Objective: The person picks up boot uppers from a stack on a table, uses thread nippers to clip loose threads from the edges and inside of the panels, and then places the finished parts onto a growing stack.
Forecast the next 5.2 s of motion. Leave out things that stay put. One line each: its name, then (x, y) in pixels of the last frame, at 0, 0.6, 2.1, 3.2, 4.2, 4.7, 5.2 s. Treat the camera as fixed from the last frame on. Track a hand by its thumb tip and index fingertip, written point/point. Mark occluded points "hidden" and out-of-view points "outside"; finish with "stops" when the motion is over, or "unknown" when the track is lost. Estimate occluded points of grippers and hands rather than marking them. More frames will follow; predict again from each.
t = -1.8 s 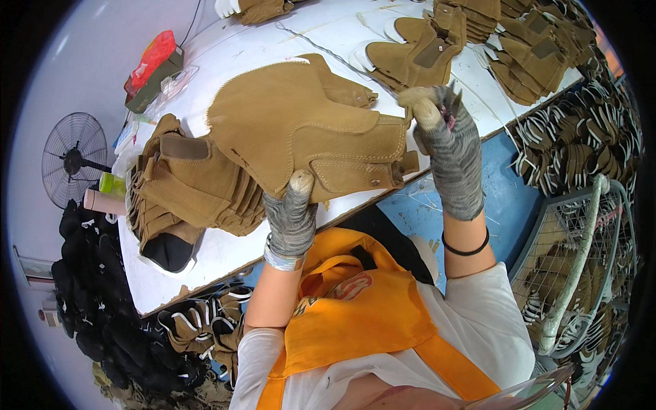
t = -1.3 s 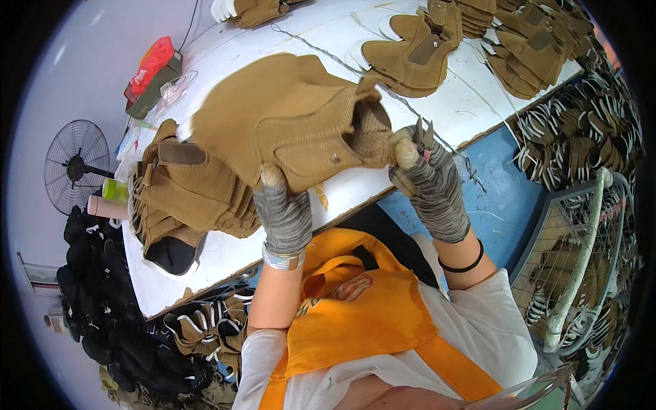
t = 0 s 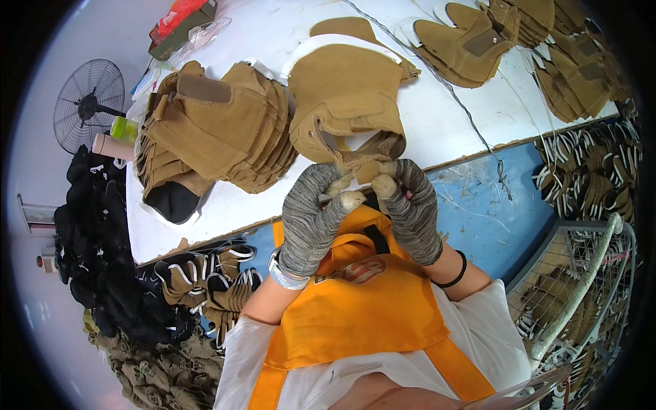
brown suede boot upper: (346, 108) (342, 105) (338, 86) (364, 86) (378, 106) (396, 109) (395, 111)
pink-handled thread nippers: (406, 191) hidden (428, 132) (402, 165) (391, 149) (400, 164) (410, 154)
left hand: (361, 195)/(349, 172) (374, 186)/(361, 176) (379, 161)/(378, 146) (378, 163)/(381, 141) (376, 165)/(369, 154) (381, 163)/(378, 155) (397, 172)/(391, 160)
right hand: (376, 180)/(372, 172) (389, 185)/(394, 169) (403, 137)/(407, 120) (416, 155)/(411, 129) (399, 148)/(403, 130) (399, 177)/(404, 140) (418, 169)/(418, 137)

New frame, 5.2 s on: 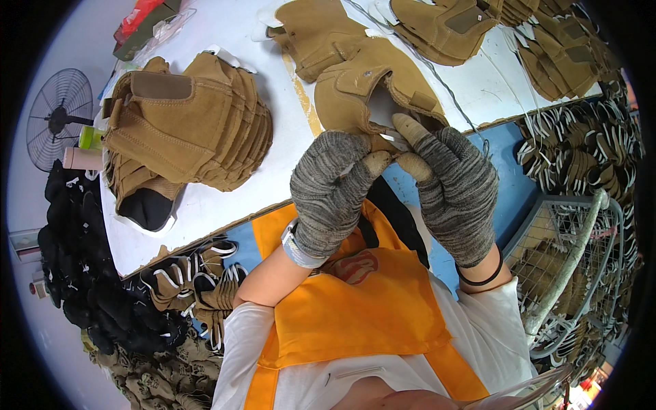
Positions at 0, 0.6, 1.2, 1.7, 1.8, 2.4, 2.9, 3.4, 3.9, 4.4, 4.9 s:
brown suede boot upper: (377, 92) (391, 91) (393, 102) (417, 63) (418, 61) (331, 52) (338, 50) (318, 87) (315, 99) (322, 94) (320, 101)
pink-handled thread nippers: (396, 139) (441, 105) (479, 77) (523, 7) (533, 4) (486, 64) (440, 117) (447, 120) (413, 152) (418, 118) (394, 109)
left hand: (381, 160)/(374, 147) (363, 147)/(359, 137) (359, 165)/(355, 163) (306, 104)/(315, 85) (306, 102)/(339, 92) (235, 63)/(284, 25) (242, 76)/(305, 40) (356, 129)/(327, 84) (367, 138)/(327, 102) (343, 125)/(316, 90) (361, 133)/(326, 99)
right hand: (406, 157)/(404, 121) (469, 122)/(442, 82) (433, 74)/(437, 73) (480, 6)/(466, 5) outside (594, 153)/(556, 109) (379, 132)/(426, 61) (389, 123)/(400, 96) (386, 129)/(399, 105) (417, 127)/(413, 78) (397, 125)/(397, 76)

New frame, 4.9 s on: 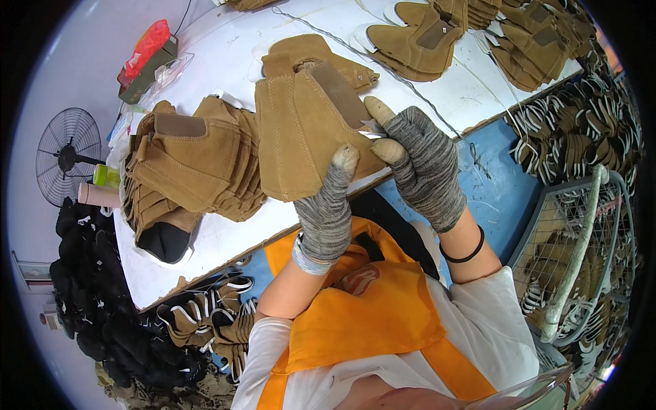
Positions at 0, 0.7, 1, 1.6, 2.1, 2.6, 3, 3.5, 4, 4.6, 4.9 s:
brown suede boot upper: (313, 131) (311, 119) (296, 123) (368, 112) (224, 127) (176, 148) (192, 141) (196, 140) (190, 149) (175, 134) (180, 135)
pink-handled thread nippers: (373, 129) (439, 108) (444, 104) (454, 96) (301, 42) (208, 71) (247, 85) (245, 86) (239, 93) (255, 88) (335, 117)
left hand: (347, 152)/(318, 129) (312, 142)/(299, 116) (280, 161)/(300, 121) (325, 216)/(329, 148) (176, 236)/(177, 155) (159, 210)/(167, 188) (164, 205)/(158, 187) (142, 128)/(133, 114) (136, 148)/(130, 133) (190, 139)/(115, 142) (239, 182)/(169, 176)
right hand: (377, 142)/(371, 101) (432, 121)/(414, 110) (428, 112)/(411, 118) (432, 94)/(421, 80) (286, 70)/(281, 54) (190, 94)/(214, 98) (230, 99)/(246, 101) (233, 106)/(240, 104) (220, 105)/(234, 108) (238, 104)/(254, 106) (316, 124)/(316, 122)

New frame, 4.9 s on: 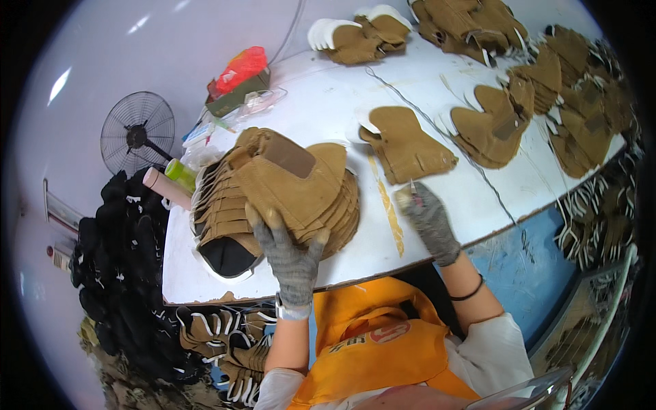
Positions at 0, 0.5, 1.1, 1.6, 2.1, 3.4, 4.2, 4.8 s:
brown suede boot upper: (408, 146) (404, 146) (429, 169) (466, 177) (454, 174) (411, 178) (426, 184) (452, 182)
brown suede boot upper: hidden hidden (393, 162) (395, 151) (396, 143) stops
pink-handled thread nippers: (414, 193) (446, 160) (470, 194) (522, 191) (523, 205) (497, 218) (512, 226) (491, 209)
left hand: (325, 232)/(267, 208) (384, 285)/(377, 261) (396, 194)/(393, 185) (380, 176)/(381, 168) (444, 225)/(428, 196) (392, 229)/(379, 195) (401, 238)/(387, 208) (399, 208)/(378, 184)
right hand: (399, 196)/(397, 194) (430, 166)/(443, 158) (452, 192)/(451, 190) (506, 181)/(505, 176) (506, 190)/(507, 184) (462, 223)/(478, 181) (492, 214)/(492, 207) (467, 201)/(475, 190)

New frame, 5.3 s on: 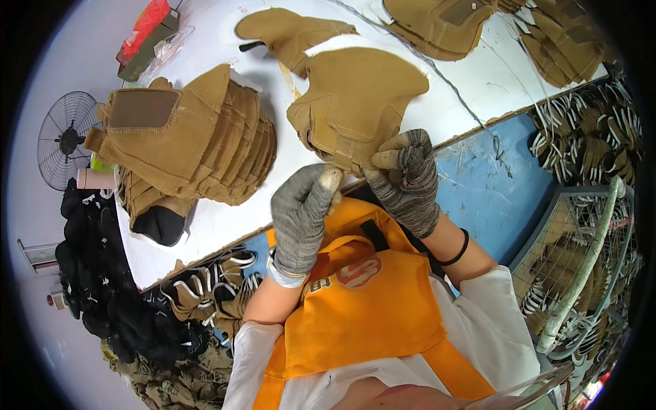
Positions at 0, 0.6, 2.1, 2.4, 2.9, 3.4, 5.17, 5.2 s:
brown suede boot upper: (357, 105) (341, 114) (335, 103) (334, 101) (335, 100) (333, 98) (360, 115) (359, 115)
pink-handled thread nippers: hidden hidden (343, 178) (344, 175) (343, 182) (362, 169) (446, 80) (438, 84)
left hand: (333, 170)/(339, 182) (323, 195)/(301, 179) (302, 177)/(316, 184) (306, 178)/(320, 180) (309, 174)/(324, 178) (312, 167)/(333, 179) (335, 170)/(296, 119) (337, 170)/(297, 119)
right hand: (368, 170)/(378, 161) (344, 188)/(359, 184) (357, 190)/(352, 180) (354, 189)/(353, 171) (357, 186)/(352, 167) (351, 181)/(354, 150) (420, 98)/(403, 85) (409, 107)/(400, 87)

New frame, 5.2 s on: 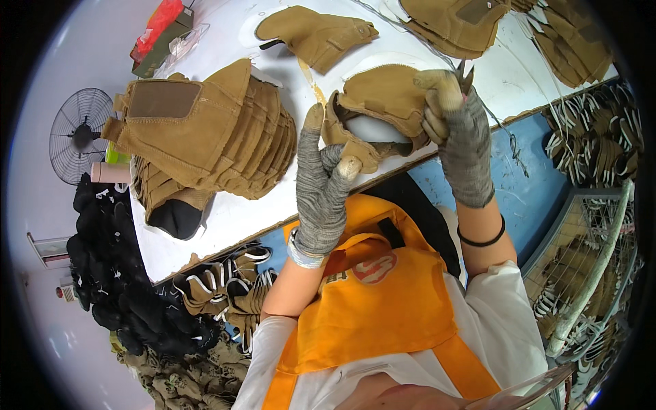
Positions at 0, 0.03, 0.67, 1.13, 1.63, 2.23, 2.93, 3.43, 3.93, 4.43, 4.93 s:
brown suede boot upper: (381, 111) (380, 110) (379, 95) (391, 78) (373, 92) (385, 113) (377, 114) (376, 118) (379, 119) (385, 120) (344, 82)
pink-handled thread nippers: (464, 78) (457, 81) (453, 19) (530, 42) (474, 104) (493, 122) (450, 102) (443, 92) (446, 100) (478, 119) (473, 96)
left hand: (358, 164)/(317, 113) (359, 164)/(319, 114) (282, 129)/(339, 103) (350, 106)/(367, 78) (402, 132)/(386, 99) (398, 157)/(399, 116) (407, 168)/(406, 138) (411, 169)/(408, 143) (417, 172)/(411, 144) (418, 171)/(409, 140) (267, 128)/(295, 85)
right hand: (440, 95)/(423, 82) (430, 103)/(420, 84) (438, 47)/(422, 35) (492, 40)/(484, 21) (455, 94)/(458, 69) (452, 110)/(455, 96) (434, 116)/(454, 91) (442, 110)/(445, 100) (440, 115)/(454, 102) (446, 103)/(461, 91) (457, 90)/(443, 85)

